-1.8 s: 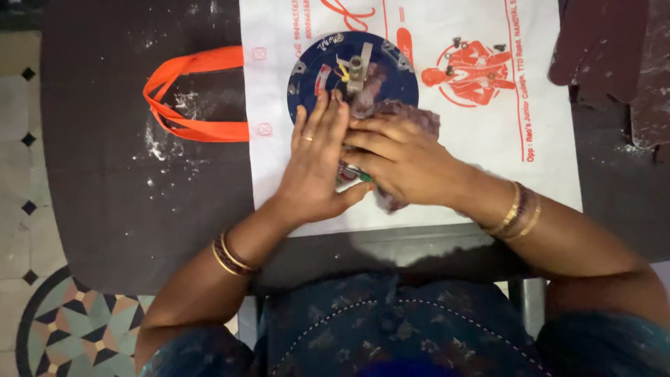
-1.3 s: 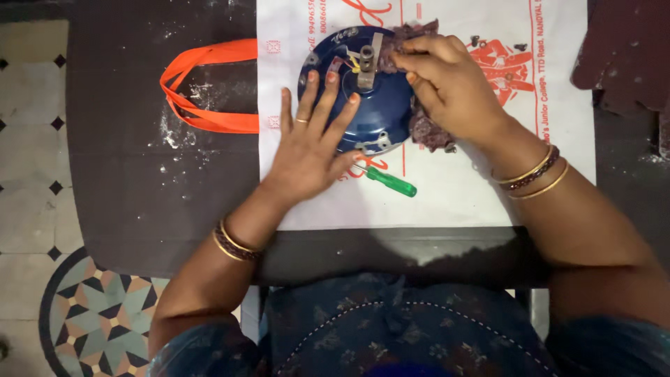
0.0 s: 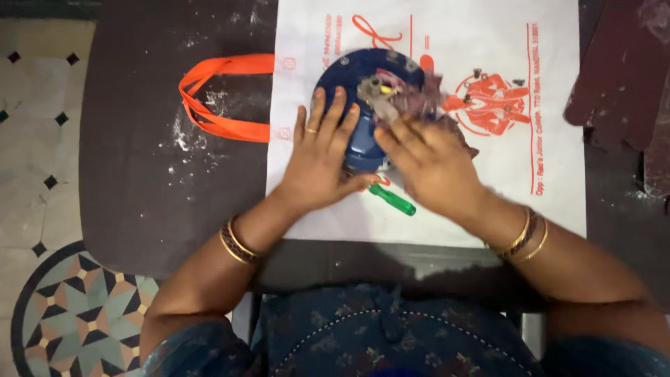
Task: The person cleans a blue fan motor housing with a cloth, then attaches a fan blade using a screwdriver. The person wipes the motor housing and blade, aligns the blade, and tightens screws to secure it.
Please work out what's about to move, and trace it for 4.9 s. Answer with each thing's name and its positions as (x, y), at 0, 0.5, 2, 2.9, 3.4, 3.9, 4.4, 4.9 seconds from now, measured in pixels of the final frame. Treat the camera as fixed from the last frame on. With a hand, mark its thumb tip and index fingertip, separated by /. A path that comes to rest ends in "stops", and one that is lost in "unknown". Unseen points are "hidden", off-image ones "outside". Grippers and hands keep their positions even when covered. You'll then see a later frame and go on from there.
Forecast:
blue fan motor housing: (373, 109) (376, 110) (374, 117) (377, 109) (366, 106) (381, 103) (386, 110) (391, 116)
maroon patterned cloth: (421, 105) (410, 123) (431, 108) (414, 122) (514, 77) (432, 136) stops
left hand: (376, 183)/(355, 107) (361, 180)/(355, 108) (370, 182)/(341, 98) (383, 169)/(358, 108) (381, 118)/(348, 59) (388, 107)/(373, 72) (367, 88)/(370, 86) (364, 75)/(379, 91)
right hand: (400, 159)/(382, 129) (425, 149)/(419, 150) (434, 171)/(416, 140) (368, 67)/(377, 72) (561, 11)/(552, 38) (423, 73)/(417, 85) (431, 67)/(423, 61) (454, 62)/(442, 62)

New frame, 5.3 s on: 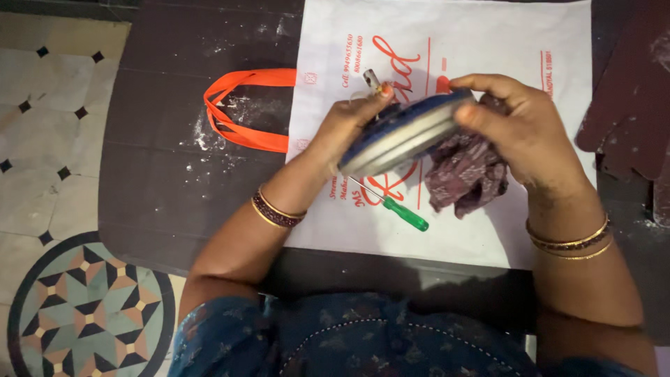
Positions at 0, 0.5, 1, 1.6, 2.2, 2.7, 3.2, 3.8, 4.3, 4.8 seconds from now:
blue fan motor housing: (404, 133) (412, 118) (390, 102) (390, 101) (404, 87) (403, 91) (394, 95) stops
maroon patterned cloth: (467, 170) (467, 170) (502, 115) (500, 88) (357, 85) (343, 53) (397, 162) (392, 57) (413, 162) (334, 157)
green-handled screwdriver: (389, 203) (389, 203) (389, 203) (389, 203) (389, 203) (389, 203) (447, 228) (448, 223) (415, 224) (383, 226)
left hand: (385, 94)/(399, 116) (407, 118)/(406, 80) (369, 68)/(370, 51) (332, 41)/(368, 51) (347, 34)/(381, 22) (313, 25)/(375, 17) (360, 48)/(377, 27) (358, 50)/(369, 21) (358, 50)/(366, 24) (359, 55)/(365, 25)
right hand: (458, 113)/(447, 91) (428, 122)/(441, 71) (526, 55)/(532, 43) (527, 82)/(571, 60) (357, 139)/(338, 105) (332, 114)/(332, 68) (412, 179)/(391, 169) (387, 58)/(391, 21) (418, 170)/(420, 155) (337, 180)/(335, 173)

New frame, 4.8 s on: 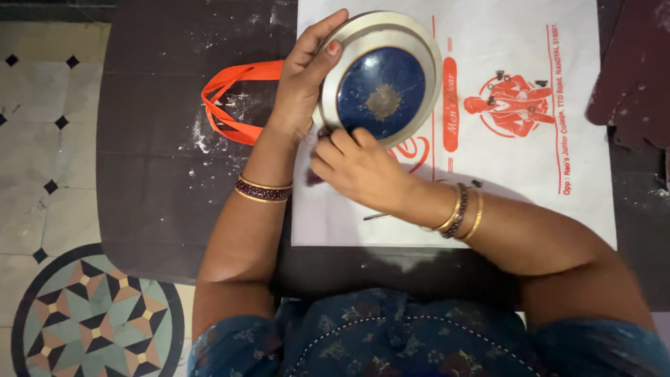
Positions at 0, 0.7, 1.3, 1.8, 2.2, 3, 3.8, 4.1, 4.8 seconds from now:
blue fan motor housing: (379, 81) (382, 80) (374, 87) (375, 83) (394, 72) (386, 74) (385, 80) (386, 80) (385, 72)
maroon patterned cloth: (322, 152) (349, 97) (363, 75) (400, 84) (354, 50) (342, 95) (425, 90) (403, 155) (348, 119)
green-handled screwdriver: (379, 216) (420, 206) stops
left hand: (340, 46)/(344, 15) (322, 36)/(347, 19) (320, 42)/(343, 20) (336, 43)/(350, 24) (283, 20)/(355, 10) (297, 17)/(361, 11) (351, 41)/(360, 15) (348, 40)/(359, 16) (312, 26)/(353, 15)
right hand: (331, 174)/(328, 167) (361, 138)/(337, 111) (363, 65)/(361, 20) (401, 64)/(430, 18) (322, 108)/(315, 70) (344, 136)/(320, 114) (415, 90)/(440, 52) (394, 171)/(403, 137) (350, 152)/(330, 125)

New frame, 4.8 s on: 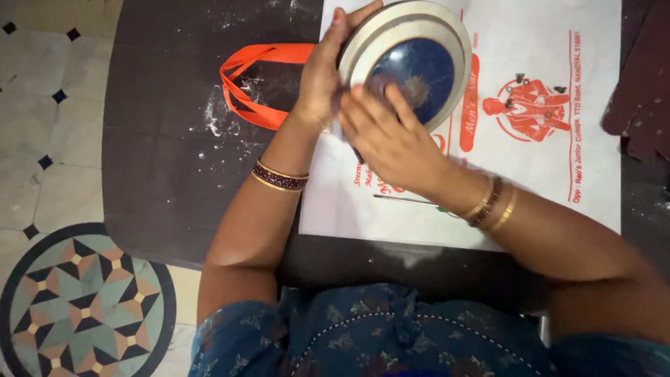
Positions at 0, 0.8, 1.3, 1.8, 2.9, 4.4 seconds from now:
blue fan motor housing: (406, 70) (396, 85) (394, 80) (423, 94) (393, 109) (368, 122)
maroon patterned cloth: (364, 115) (403, 87) (455, 95) (470, 49) hidden (560, 154)
maroon fan blade: (639, 79) (639, 79) (639, 79) (639, 79) hidden outside
left hand: (339, 18)/(379, 10) (365, 50)/(373, 39) (387, 106)/(368, 43) (405, 130)/(444, 113) (380, 154)/(410, 139) (460, 216)/(478, 197)
right hand: (364, 148)/(346, 120) (390, 89)/(403, 39) (492, 63)/(453, 71) (477, 73)/(467, 44) (437, 89)/(438, 67) (611, 99)/outside

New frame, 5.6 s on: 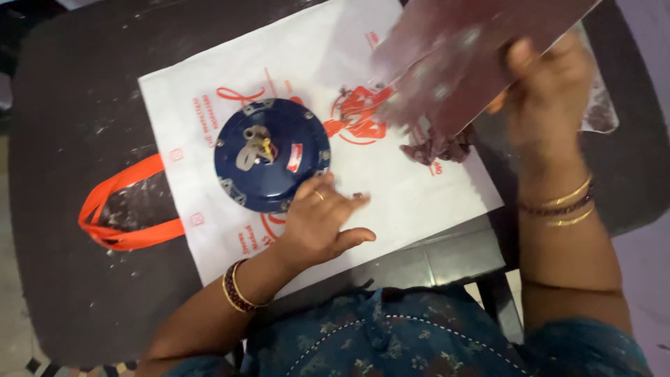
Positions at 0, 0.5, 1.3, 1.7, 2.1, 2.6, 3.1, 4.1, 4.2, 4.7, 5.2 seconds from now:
maroon patterned cloth: (438, 145) (417, 143) (241, 187) (461, 21) (254, 167) (295, 150) (401, 147) (307, 111) (349, 30) (268, 89) (300, 70)
maroon fan blade: (487, 42) (315, 88) (370, 77) (344, 98) (332, 69) (341, 89) (331, 196) (340, 81) (312, 90) (314, 91) (273, 81)
left hand: (370, 234)/(362, 195) (277, 198)/(265, 146) (222, 194)/(252, 169) (209, 204)/(210, 180) (196, 179)/(201, 159) (189, 189)/(184, 153) (169, 271)/(240, 203) (116, 193)/(170, 148) (82, 194)/(145, 155) (78, 193)/(127, 150) (49, 198)/(95, 156)
right hand: (520, 58)/(516, 47) (395, 133)/(397, 119) (270, 215)/(237, 182) outside (283, 202)/(258, 184) (313, 188)/(299, 142) (388, 177)/(433, 142) (313, 164)/(300, 113) (350, 89)/(365, 29) (305, 174)/(289, 115) (335, 138)/(315, 97)

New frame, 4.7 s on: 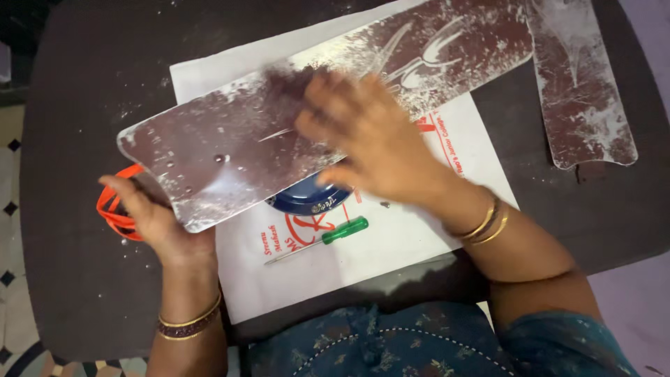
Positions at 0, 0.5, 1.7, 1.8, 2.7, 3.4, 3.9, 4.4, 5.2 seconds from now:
blue fan motor housing: (311, 192) (311, 192) (311, 192) (311, 192) (282, 169) (278, 180) (289, 167) (275, 176) (276, 181)
maroon patterned cloth: (298, 94) (332, 82) (393, 165) stops
maroon fan blade: (340, 99) (305, 84) (365, 99) (354, 60) (412, 59) (433, 53) (418, 50) (355, 43) (310, 57)
left hand: (102, 183)/(152, 144) (73, 186)/(120, 147) (179, 183)/(211, 139) (231, 185)/(212, 140) (292, 167)/(283, 130) (300, 178)/(279, 124) (300, 170)/(289, 120) (296, 178)/(281, 144) (296, 186)/(295, 157)
right hand: (324, 179)/(313, 121) (357, 146)/(342, 105) (419, 80)/(408, 75) (442, 35)/(432, 50) (487, 10)/(489, 28) (488, 25)/(472, 31) (473, 24)/(469, 28) (402, 41)/(404, 35) (373, 114)/(371, 106)

